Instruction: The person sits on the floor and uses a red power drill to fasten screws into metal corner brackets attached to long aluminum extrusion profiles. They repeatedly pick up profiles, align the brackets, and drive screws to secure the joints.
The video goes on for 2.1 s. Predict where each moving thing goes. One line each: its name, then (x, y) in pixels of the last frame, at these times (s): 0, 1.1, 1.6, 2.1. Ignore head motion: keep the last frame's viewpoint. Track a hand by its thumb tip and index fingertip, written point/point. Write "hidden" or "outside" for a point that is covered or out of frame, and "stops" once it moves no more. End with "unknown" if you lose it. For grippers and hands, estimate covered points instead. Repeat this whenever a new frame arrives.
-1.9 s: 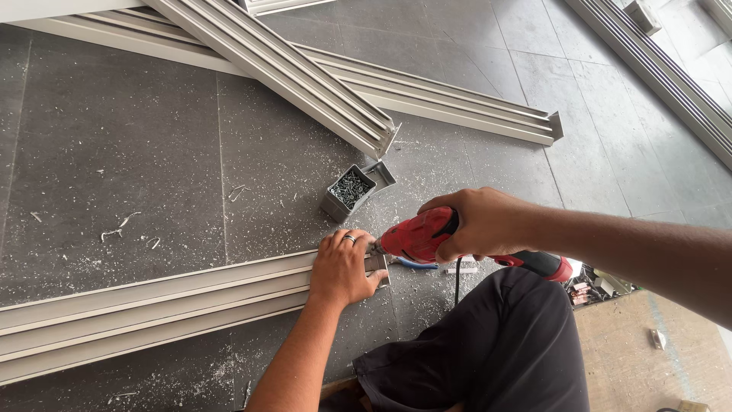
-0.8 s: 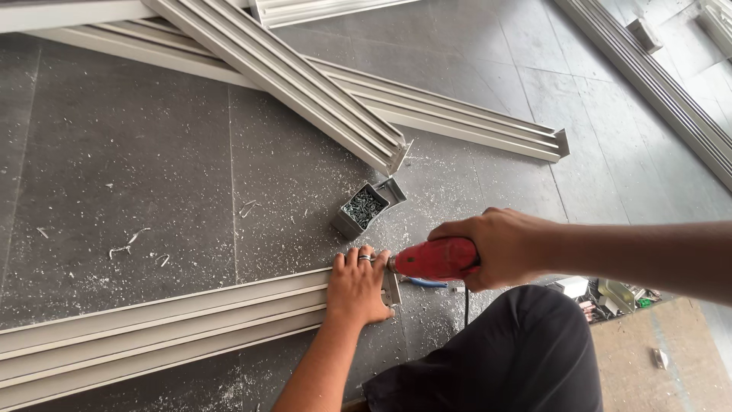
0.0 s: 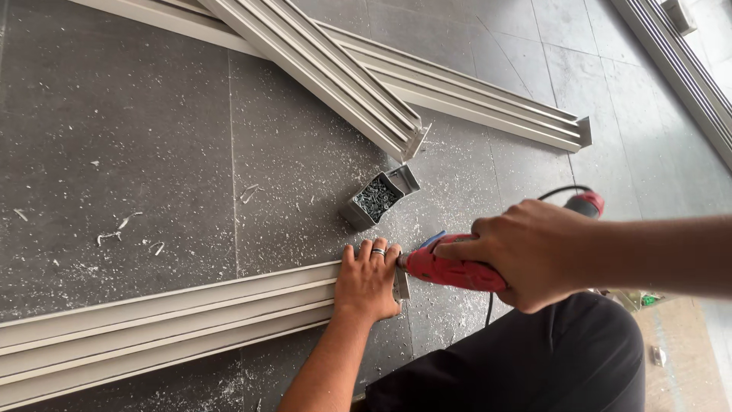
red power drill: (463, 263) (454, 245) hidden hidden
ribbed aluminum profile with end plates: (172, 326) (172, 326) (172, 326) (278, 310)
left hand: (395, 306)/(394, 245) (394, 304)/(386, 221) (342, 344)/(332, 250) (310, 283)/(305, 244)
right hand: (508, 285)/(433, 252) (501, 266)/(430, 237) unknown

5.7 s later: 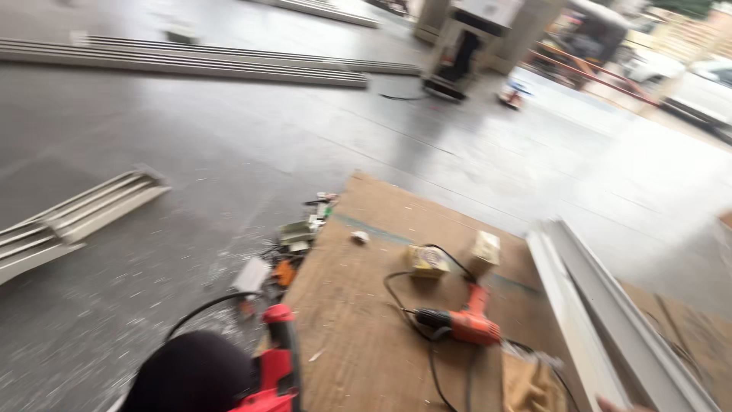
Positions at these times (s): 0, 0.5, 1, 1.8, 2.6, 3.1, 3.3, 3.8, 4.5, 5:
wide ribbed aluminum profile: (640, 338) (447, 336) (7, 331) outside outside outside outside outside outside outside
ribbed aluminum profile: (578, 326) hidden hidden outside outside outside stops
small metal end bracket: hidden hidden hidden hidden (305, 295) (305, 295) (305, 295) (305, 295) (155, 291) outside

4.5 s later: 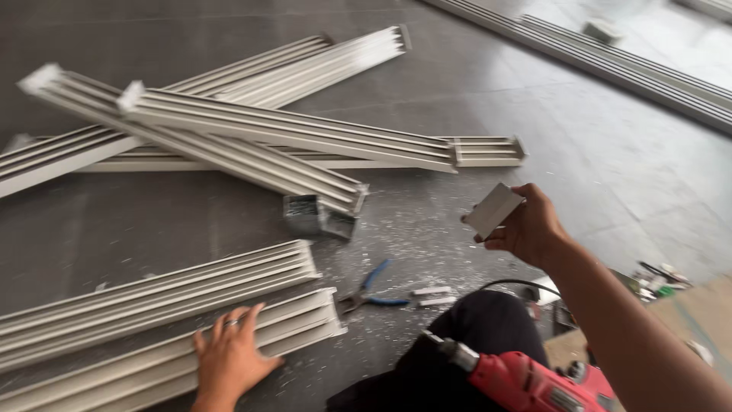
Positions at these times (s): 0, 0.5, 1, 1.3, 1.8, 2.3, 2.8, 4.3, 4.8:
wide ribbed aluminum profile: (149, 366) (107, 378) (97, 398) (119, 397) (146, 390) (147, 387) (154, 380) (143, 389) (139, 385)
small metal end bracket: (494, 211) (326, 277) (343, 306) (347, 300) (343, 313) (339, 312) (340, 306) (330, 314) (328, 313)
left hand: (282, 366)/(255, 306) (256, 363)/(221, 303) (257, 365)/(225, 305) (270, 375)/(240, 313) (288, 374)/(262, 313) (292, 371)/(267, 312) (298, 363)/(274, 305) (346, 345)/(322, 291) (344, 343)/(321, 291)
right hand: (509, 191)/(474, 210) (328, 275)/(324, 274) (345, 309)/(347, 298) (353, 310)/(356, 298) (350, 324)/(350, 312) (350, 325)/(351, 319) (350, 317)/(354, 312) (369, 316)/(349, 297) (366, 314)/(346, 298)

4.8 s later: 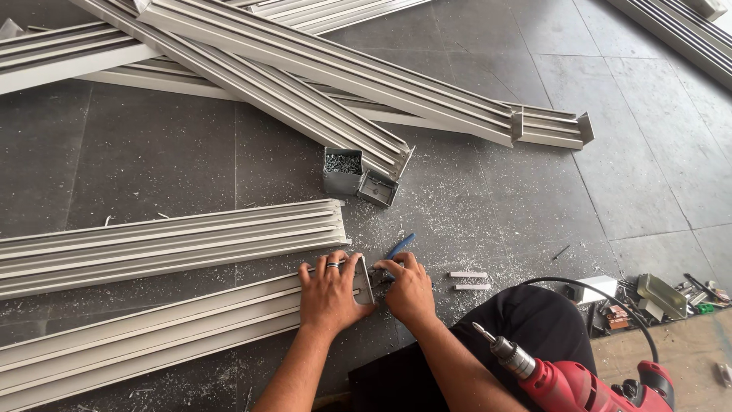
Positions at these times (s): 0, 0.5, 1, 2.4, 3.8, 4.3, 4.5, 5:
red power drill: (578, 389) (578, 389) (578, 389) (578, 389) (572, 389) (494, 314) (443, 305) (395, 293)
right hand: (397, 285)/(377, 265) (384, 275)/(375, 259) (370, 235)/(368, 224) (468, 298)/(455, 295) (621, 407)/(604, 375) (518, 354)/(492, 286) (453, 340)/(427, 275) (405, 322)/(390, 269)

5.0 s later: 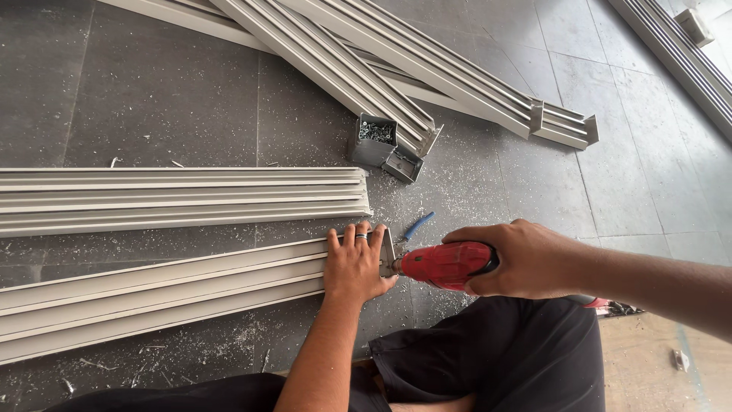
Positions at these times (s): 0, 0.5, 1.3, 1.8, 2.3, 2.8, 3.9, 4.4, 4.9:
red power drill: (455, 265) (448, 272) (441, 276) (432, 268) (509, 268) (480, 266) (497, 215) (494, 213) (475, 238)
left hand: (394, 284)/(378, 225) (394, 286)/(379, 228) (390, 288)/(381, 227) (389, 283)/(381, 223) (386, 287)/(368, 216) (385, 280)/(361, 218) (371, 138)/(361, 131) (364, 107)/(357, 112) (359, 152)/(367, 151)
right hand: (464, 294)/(442, 242) (479, 302)/(424, 253) (474, 306)/(418, 262) (459, 292)/(414, 262) (513, 268)/(509, 258) (494, 259)/(476, 260) (545, 219)/(493, 206) (542, 218)/(493, 205) (528, 255)/(475, 240)

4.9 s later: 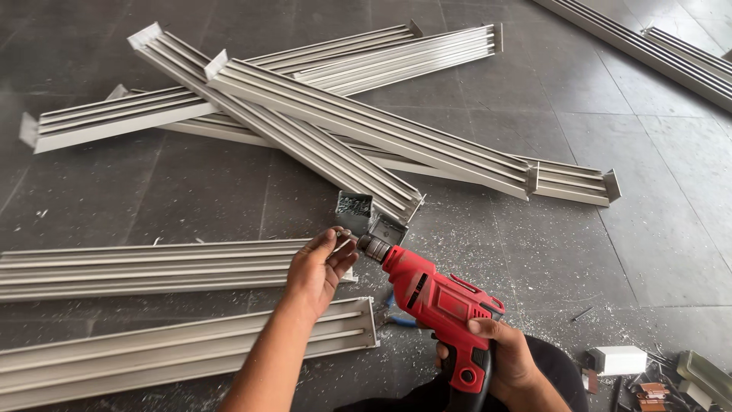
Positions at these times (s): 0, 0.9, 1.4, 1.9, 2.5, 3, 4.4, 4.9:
red power drill: (446, 307) (430, 331) (434, 296) (400, 288) (383, 284) (385, 296) (385, 290) (506, 354)
left hand: (329, 234)/(337, 232) (300, 270)/(312, 268) (351, 308)/(365, 296) (373, 335)/(368, 301) (377, 362)/(362, 289) (369, 358)/(367, 297) (371, 353)/(365, 284) (356, 366)/(348, 279)
right hand: (474, 323)/(437, 309) (447, 370)/(427, 316) (429, 320)/(416, 273) (385, 306)/(383, 272) (386, 307)/(362, 267) (395, 310)/(352, 288) (397, 295)/(357, 281) (526, 394)/(489, 341)

